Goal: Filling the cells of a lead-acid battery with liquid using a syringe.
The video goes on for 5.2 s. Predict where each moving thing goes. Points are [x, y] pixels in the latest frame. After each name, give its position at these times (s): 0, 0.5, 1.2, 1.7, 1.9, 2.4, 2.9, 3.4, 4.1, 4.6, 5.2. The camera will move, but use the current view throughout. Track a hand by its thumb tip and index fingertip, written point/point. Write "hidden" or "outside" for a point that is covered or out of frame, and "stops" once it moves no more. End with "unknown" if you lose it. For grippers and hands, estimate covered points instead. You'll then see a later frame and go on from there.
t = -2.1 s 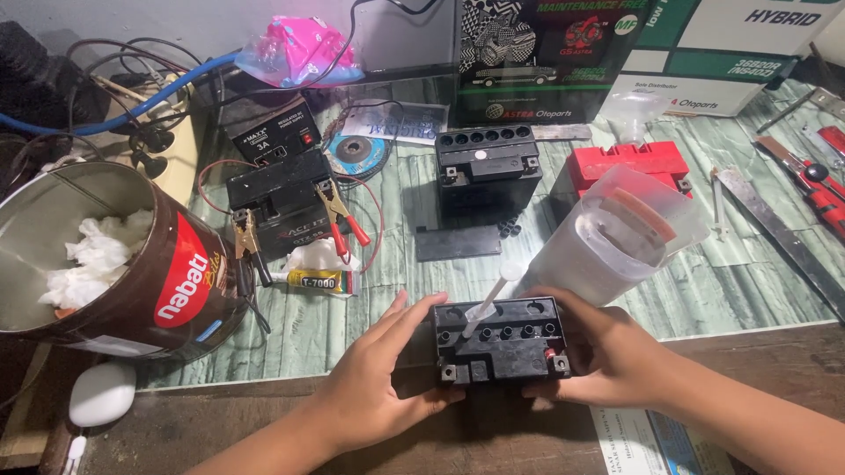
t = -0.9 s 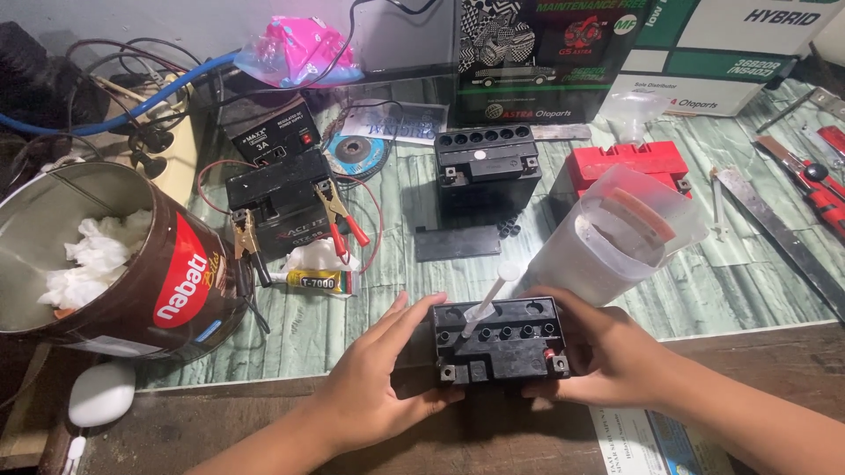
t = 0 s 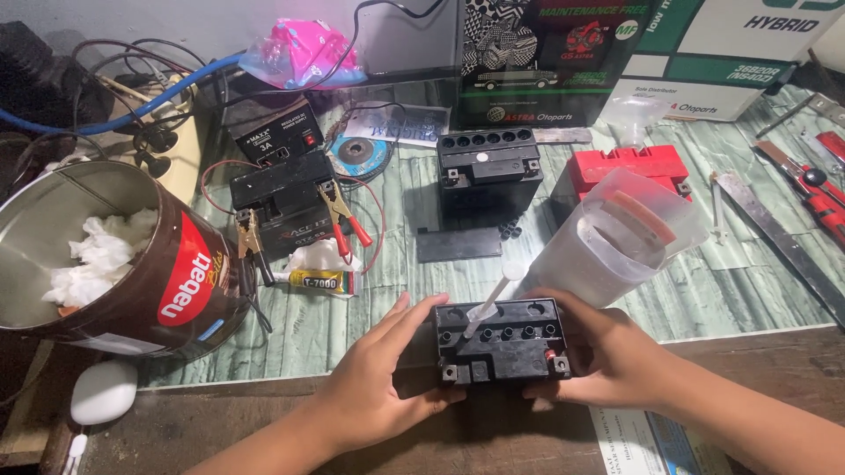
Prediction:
left hand: [455, 399]/[443, 297] [457, 398]/[445, 297] [458, 397]/[444, 296] [458, 397]/[445, 296] [459, 396]/[444, 296] [457, 397]/[445, 296] [459, 398]/[447, 298] [452, 407]/[443, 300] [375, 356]/[403, 334] [441, 401]/[432, 344] [440, 426]/[436, 314]
right hand: [536, 400]/[521, 303] [537, 399]/[522, 301] [537, 399]/[522, 301] [536, 400]/[520, 301] [536, 399]/[521, 302] [537, 402]/[523, 304] [543, 397]/[526, 290] [604, 412]/[588, 293] [691, 372]/[662, 413] [509, 410]/[494, 319] [519, 401]/[495, 318]

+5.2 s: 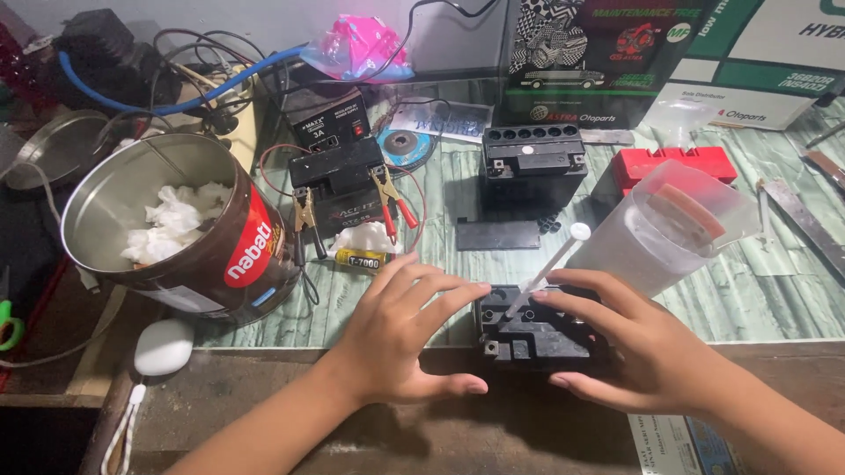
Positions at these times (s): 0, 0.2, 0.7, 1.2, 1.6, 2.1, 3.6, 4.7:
crumpled white tissue: [366, 237] [366, 237] [366, 237] [366, 237] [366, 237] [366, 237] [507, 433] [602, 314]
left hand: [485, 391]/[484, 288] [442, 350]/[474, 284] [472, 395]/[489, 306] [481, 392]/[496, 296] [475, 388]/[493, 307] [403, 286]/[399, 287] [492, 435]/[497, 422] [464, 327]/[467, 309]
right hand: [557, 381]/[538, 298] [558, 373]/[539, 296] [559, 375]/[549, 305] [560, 375]/[544, 297] [560, 374]/[550, 308] [560, 374]/[551, 305] [594, 439]/[577, 380] [580, 317]/[566, 305]

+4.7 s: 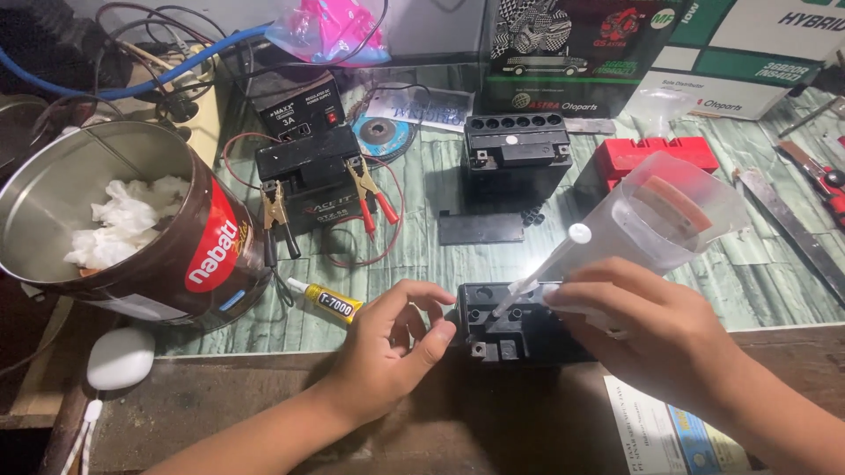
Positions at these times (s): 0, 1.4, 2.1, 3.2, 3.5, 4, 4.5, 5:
crumpled white tissue: [591, 314] [499, 286] [507, 288] [513, 281] [566, 283] [541, 298] [551, 291] [546, 290]
left hand: [449, 329]/[452, 309] [478, 371]/[469, 292] [487, 375]/[472, 293] [481, 376]/[478, 285] [486, 372]/[482, 281] stops
right hand: [568, 315]/[554, 303] [504, 301]/[487, 277] [507, 300]/[490, 296] [517, 292]/[492, 291] [561, 297]/[536, 287] [564, 316]/[528, 285] [534, 308]/[525, 289] [542, 311]/[530, 277]

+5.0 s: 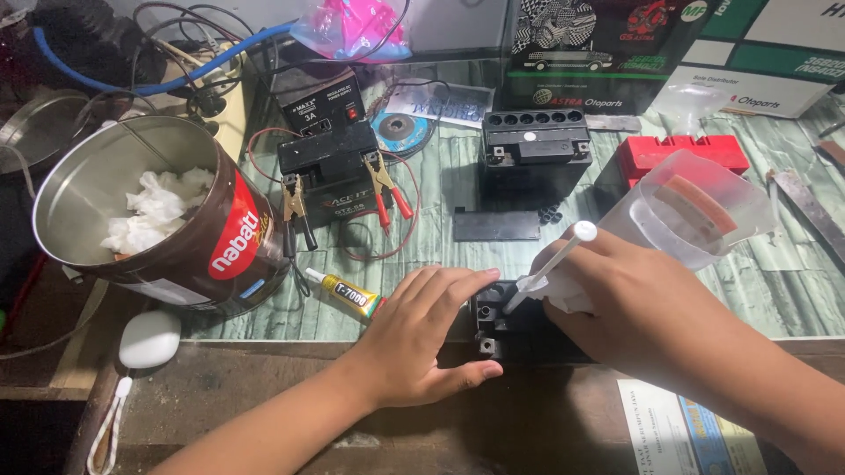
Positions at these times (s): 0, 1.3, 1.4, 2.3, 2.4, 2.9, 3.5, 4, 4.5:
crumpled white tissue: [560, 290] [572, 279] [616, 268] [583, 291] [579, 294] [569, 293] [593, 303] [598, 328] [614, 336]
right hand: [556, 311]/[544, 277] [595, 288]/[570, 274] [622, 280]/[594, 268] [603, 298]/[608, 302] [603, 300]/[601, 303] [596, 304]/[582, 299] [602, 315]/[605, 295] [604, 339]/[619, 322] [621, 347]/[629, 344]

